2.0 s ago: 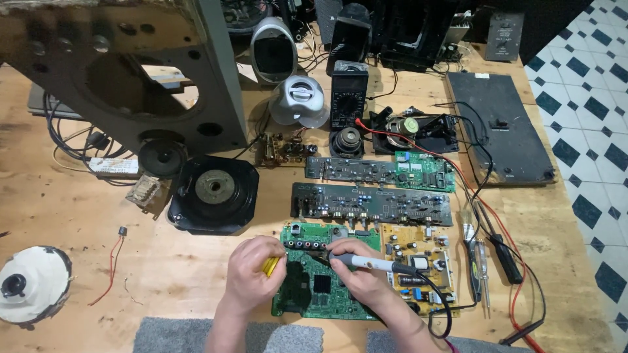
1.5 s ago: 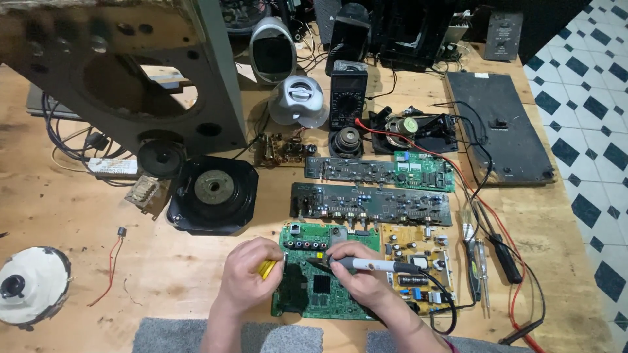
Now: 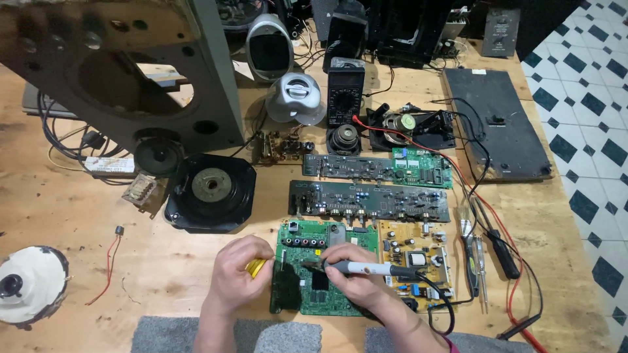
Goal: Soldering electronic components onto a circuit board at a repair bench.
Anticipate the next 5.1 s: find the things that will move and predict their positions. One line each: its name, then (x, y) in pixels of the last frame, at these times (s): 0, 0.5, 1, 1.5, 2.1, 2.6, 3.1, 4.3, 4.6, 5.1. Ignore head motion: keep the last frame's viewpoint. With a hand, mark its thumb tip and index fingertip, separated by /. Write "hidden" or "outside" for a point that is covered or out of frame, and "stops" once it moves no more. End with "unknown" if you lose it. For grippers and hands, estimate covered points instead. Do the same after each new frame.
yellow solder wire spool: (255, 266) (258, 267) (259, 267) (261, 270) (263, 270) stops
left hand: (269, 259)/(269, 263) (272, 260)/(272, 264) (274, 261)/(272, 264) (274, 263)/(273, 268) (276, 264)/(276, 268) (276, 265)/(274, 270) (275, 265)/(274, 269) (277, 267)/(277, 270) stops

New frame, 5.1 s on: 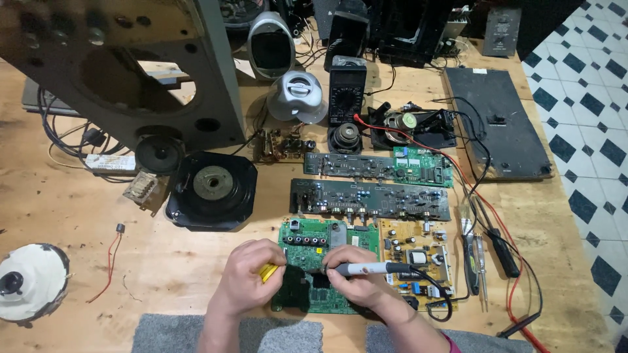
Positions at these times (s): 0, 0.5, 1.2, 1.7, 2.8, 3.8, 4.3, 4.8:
left hand: (281, 266)/(281, 269) (282, 265)/(282, 269) (286, 266)/(286, 269) (284, 262)/(282, 267) (283, 261)/(284, 265) (275, 261)/(275, 266) (275, 261)/(275, 267) (269, 261)/(270, 267)

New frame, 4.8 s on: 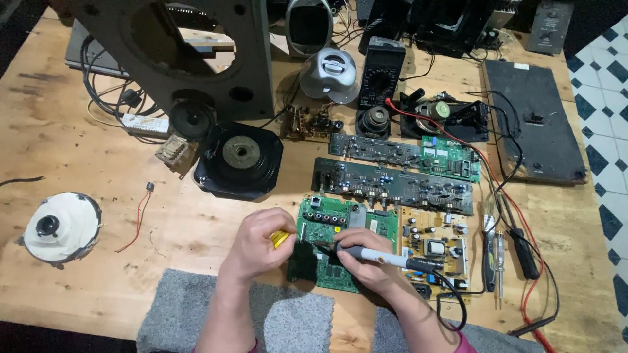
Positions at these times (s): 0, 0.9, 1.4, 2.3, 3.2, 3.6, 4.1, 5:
white and grey soldering iron: (378, 256) (367, 258) stops
left hand: (289, 233)/(291, 238) (283, 227)/(285, 231) (284, 229)/(285, 233) (282, 233)/(283, 237) (286, 224)/(286, 224) stops

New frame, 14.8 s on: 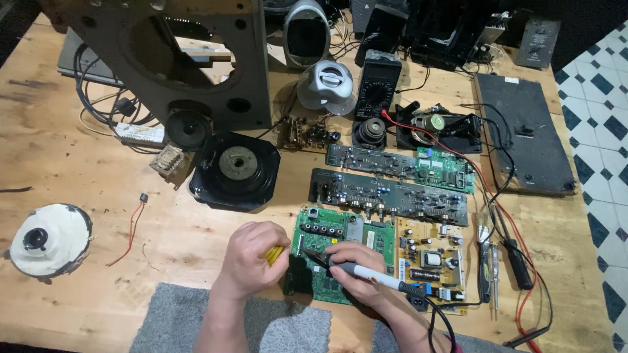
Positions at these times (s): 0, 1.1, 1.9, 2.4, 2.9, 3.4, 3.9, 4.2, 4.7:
white and grey soldering iron: (367, 274) (366, 273) (364, 276) (365, 272) (393, 263) (386, 275) (364, 284) stops
yellow solder wire spool: (274, 253) (274, 250) (273, 250) (274, 245) (273, 249) (255, 254) stops
left hand: (283, 248)/(285, 250) (286, 244)/(286, 245) (284, 243)/(285, 244) (285, 238)/(285, 239) (286, 242)/(287, 244) (270, 246)/(270, 249) (268, 249)/(269, 256) stops
right hand: (332, 267)/(331, 259) (332, 265)/(330, 260) (332, 267)/(329, 264) (331, 261)/(330, 258) (352, 252)/(353, 253) (335, 260)/(339, 257) (317, 276)/(318, 270) stops

